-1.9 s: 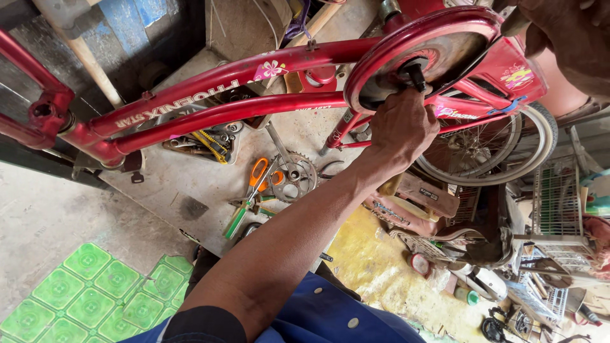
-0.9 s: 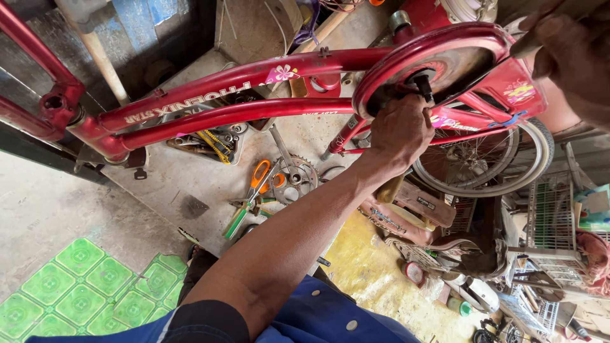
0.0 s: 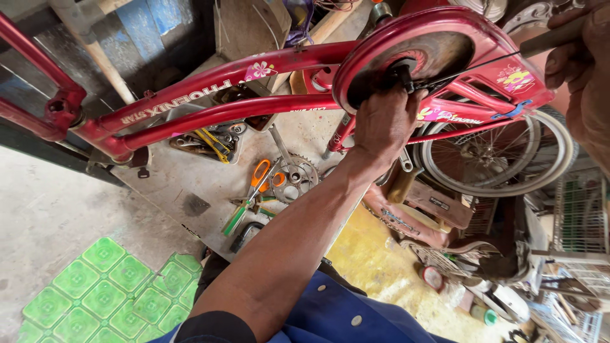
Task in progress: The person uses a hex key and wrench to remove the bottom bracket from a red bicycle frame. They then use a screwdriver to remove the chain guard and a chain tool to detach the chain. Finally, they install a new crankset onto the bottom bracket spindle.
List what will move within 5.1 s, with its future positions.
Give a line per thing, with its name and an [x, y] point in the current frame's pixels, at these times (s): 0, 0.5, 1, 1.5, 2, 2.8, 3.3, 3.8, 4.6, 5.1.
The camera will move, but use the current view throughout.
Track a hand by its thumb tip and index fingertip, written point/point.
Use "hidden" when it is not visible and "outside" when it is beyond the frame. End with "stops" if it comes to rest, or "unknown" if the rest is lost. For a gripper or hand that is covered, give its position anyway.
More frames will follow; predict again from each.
small hammer with a thin spike on its handle: [550, 40] [540, 34] [549, 31] [501, 34] [515, 52] [300, 172] [228, 211] [227, 183] stops
bicycle chain: hidden [434, 81] [431, 85] [431, 82] [427, 89] [427, 88] [427, 86] [426, 87] [428, 87] [407, 75]
right hand: [600, 34]/[566, 50] [595, 30]/[551, 49] outside/[575, 35] [567, 30]/[547, 30] [500, 97]/[483, 81] [284, 213]/[270, 204] [260, 218]/[235, 192] [324, 169]/[319, 157] [493, 132]/[485, 119] [546, 97]/[536, 97]

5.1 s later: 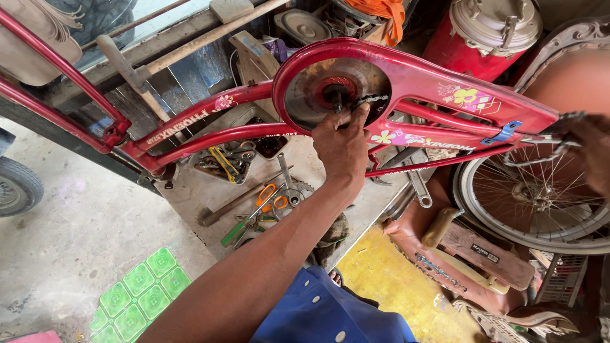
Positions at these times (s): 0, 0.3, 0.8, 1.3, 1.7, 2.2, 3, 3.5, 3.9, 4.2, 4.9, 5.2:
bicycle chain: [372, 99] [373, 99] [370, 106] [374, 100] [364, 101] [358, 108] [363, 109] [366, 110] [367, 111] [366, 110] [365, 110] [366, 100]
left hand: [364, 105]/[362, 114] [360, 109]/[361, 118] [362, 112]/[353, 105] [363, 106]/[344, 107] [332, 110]/[327, 103] [330, 121]/[327, 109] [339, 119]/[332, 116] [344, 114]/[329, 99] [345, 110]/[330, 99] [340, 112]/[332, 99] [337, 117]/[339, 116] [336, 103]/[332, 89]
right hand: [561, 116]/[549, 117] [566, 105]/[564, 114] [549, 105]/[552, 117] [553, 112]/[551, 115] [544, 104]/[543, 107] [531, 104]/[532, 107] [525, 111]/[527, 115] [525, 120]/[527, 125] [529, 123]/[528, 122] [523, 123]/[523, 121] [522, 128]/[523, 123] [525, 132]/[527, 125]

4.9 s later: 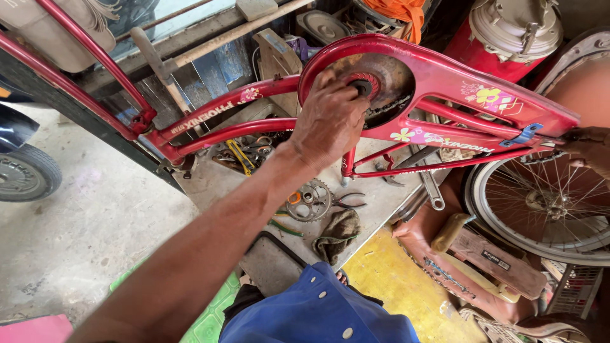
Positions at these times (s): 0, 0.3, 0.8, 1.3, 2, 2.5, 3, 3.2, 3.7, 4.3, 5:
bicycle chain: [386, 108] [387, 98] [361, 82] [374, 94] [352, 84] [351, 90] [335, 106] stops
left hand: [360, 113]/[362, 112] [360, 98]/[358, 85] [322, 83]/[324, 72] [324, 88]/[323, 76] [323, 96]/[330, 80] [326, 81]/[334, 50] unknown
right hand: [541, 133]/[543, 128] [545, 137]/[546, 130] [547, 134]/[548, 130] [517, 111]/[511, 94] [370, 106]/[366, 74] [363, 113]/[355, 88] [353, 157]/[350, 147] [316, 194]/[321, 188] [296, 198]/[302, 198] [290, 193]/[297, 190] [302, 198]/[313, 195]

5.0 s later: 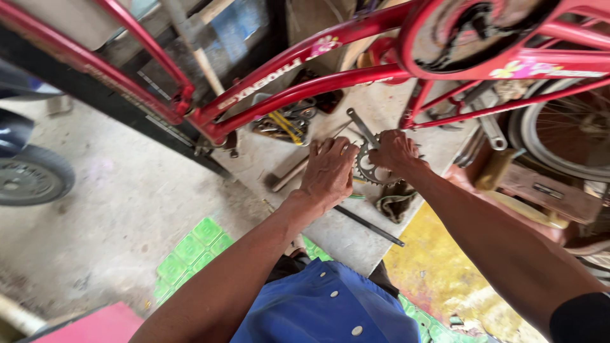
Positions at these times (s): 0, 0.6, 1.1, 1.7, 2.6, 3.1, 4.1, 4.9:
bicycle chain: [456, 33] [456, 33] [477, 29] [477, 29] [508, 6] outside outside outside
silver crank arm with chainring: [377, 155] [452, 161] [503, 78] [490, 84] [471, 85] [474, 72] [485, 38] [475, 54]
left hand: [348, 170]/[354, 152] [442, 90]/[440, 65] [472, 49]/[458, 33] [451, 41]/[462, 25] [488, 10]/outside [503, 4]/outside [475, 25]/[462, 11] outside
right hand: [372, 155]/[382, 150] [449, 163]/[466, 160] [516, 76]/[532, 64] [506, 85]/[518, 86] [490, 80]/[500, 78] [487, 65]/[492, 65] [500, 34]/[516, 35] [489, 51]/[501, 53]

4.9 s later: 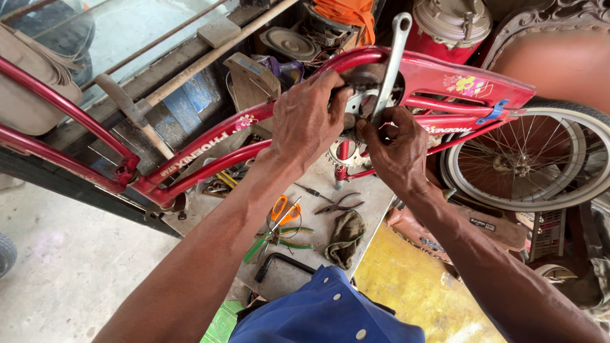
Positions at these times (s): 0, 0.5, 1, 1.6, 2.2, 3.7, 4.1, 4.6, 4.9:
bicycle chain: [360, 88] [364, 80] [367, 77] [360, 78] [351, 82] [326, 95] [327, 92] [326, 97] [325, 98]
silver crank arm with chainring: [368, 122] [365, 131] [367, 127] [371, 112] [369, 109] [357, 105] stops
left hand: [349, 91]/[338, 88] [354, 81]/[343, 80] [354, 76]/[346, 76] [351, 87]/[343, 84] [339, 102]/[329, 96] [322, 137]/[315, 132] [323, 137]/[316, 131] [322, 140]/[321, 136] [325, 136]/[322, 138]
right hand: [361, 124]/[373, 123] [360, 128]/[372, 128] [364, 127]/[376, 124] [368, 112]/[377, 110] [366, 109]/[380, 110] [357, 104]/[372, 106] stops

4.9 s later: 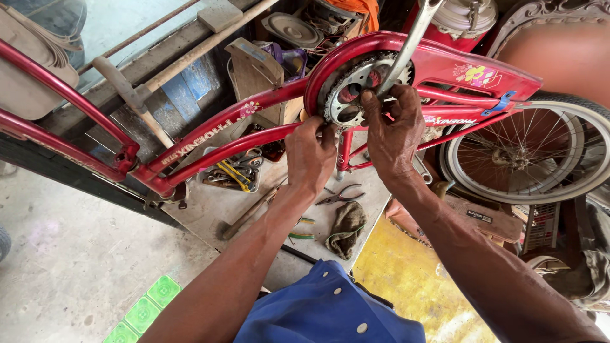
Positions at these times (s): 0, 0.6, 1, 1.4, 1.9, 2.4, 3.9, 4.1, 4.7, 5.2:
bicycle chain: [333, 86] [330, 82] [329, 83] [329, 82] [329, 80] [341, 66] [330, 78] stops
left hand: [332, 125]/[329, 127] [330, 124]/[329, 126] [331, 123]/[328, 123] [332, 122]/[328, 126] [335, 115]/[327, 122] [353, 81]/[319, 52] [353, 46]/[351, 56] [351, 44]/[348, 58] [354, 27]/[352, 49] [354, 20]/[359, 39]
right hand: [367, 93]/[380, 94] [360, 108]/[382, 95] [363, 106]/[383, 96] [361, 105]/[379, 91] [359, 102]/[381, 88] [363, 98]/[381, 87] [359, 100]/[377, 91] stops

